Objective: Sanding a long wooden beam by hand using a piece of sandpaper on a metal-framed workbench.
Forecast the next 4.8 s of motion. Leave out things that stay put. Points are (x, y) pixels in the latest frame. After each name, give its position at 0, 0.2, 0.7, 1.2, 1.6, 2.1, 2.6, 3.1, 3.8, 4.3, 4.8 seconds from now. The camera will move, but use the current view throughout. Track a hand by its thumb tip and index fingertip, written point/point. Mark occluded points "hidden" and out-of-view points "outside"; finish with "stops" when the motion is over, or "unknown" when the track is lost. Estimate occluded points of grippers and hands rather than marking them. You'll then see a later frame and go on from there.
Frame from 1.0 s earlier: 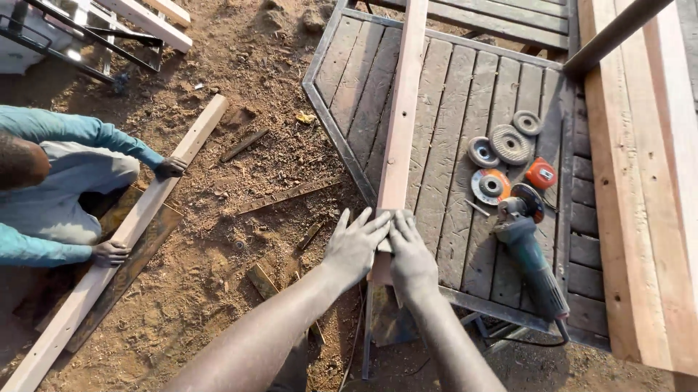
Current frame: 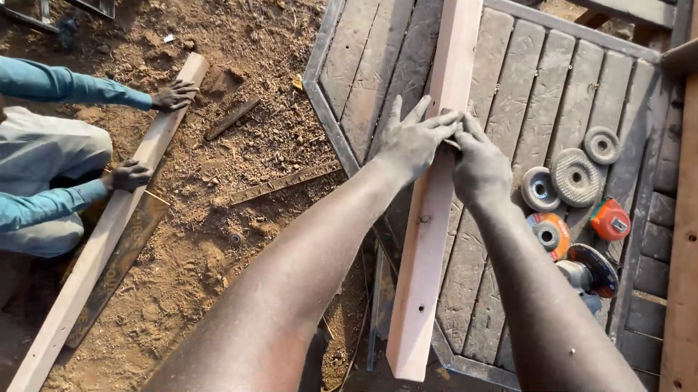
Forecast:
gray piece of sandpaper: (449, 128) (452, 129) (417, 297) (410, 343) (429, 173) outside (460, 43) (430, 264) (424, 227) (465, 30) (436, 178)
left hand: (439, 138)/(457, 126) (448, 144)/(457, 127) (401, 318)/(421, 294) (383, 371)/(415, 342) (407, 195)/(433, 169) outside (449, 63)/(456, 41) (416, 281)/(431, 257) (399, 240)/(423, 218) (453, 38)/(474, 26) (415, 194)/(433, 169)
right hand: (448, 149)/(451, 130) (452, 149)/(451, 128) (435, 319)/(422, 288) (413, 368)/(411, 326) (434, 206)/(430, 167) outside (466, 63)/(457, 38) (444, 291)/(434, 260) (452, 259)/(424, 215) (477, 53)/(461, 26) (438, 201)/(434, 172)

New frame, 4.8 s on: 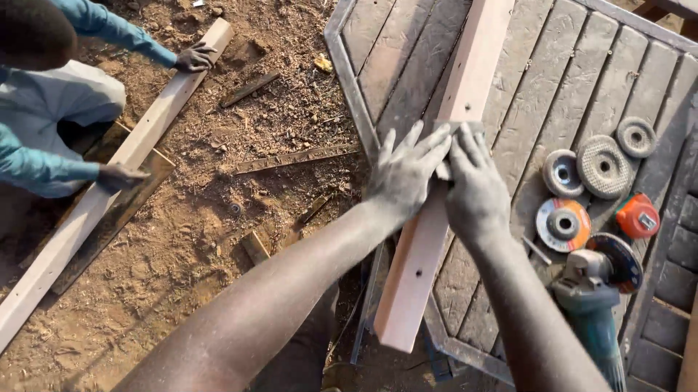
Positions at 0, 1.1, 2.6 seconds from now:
gray piece of sandpaper: (452, 146) (391, 309) (399, 337)
left hand: (427, 163)/(450, 137) (376, 328)/(383, 299) (358, 354)/(397, 337)
right hand: (451, 172)/(450, 138) (419, 336)/(390, 294) (388, 391)/(398, 332)

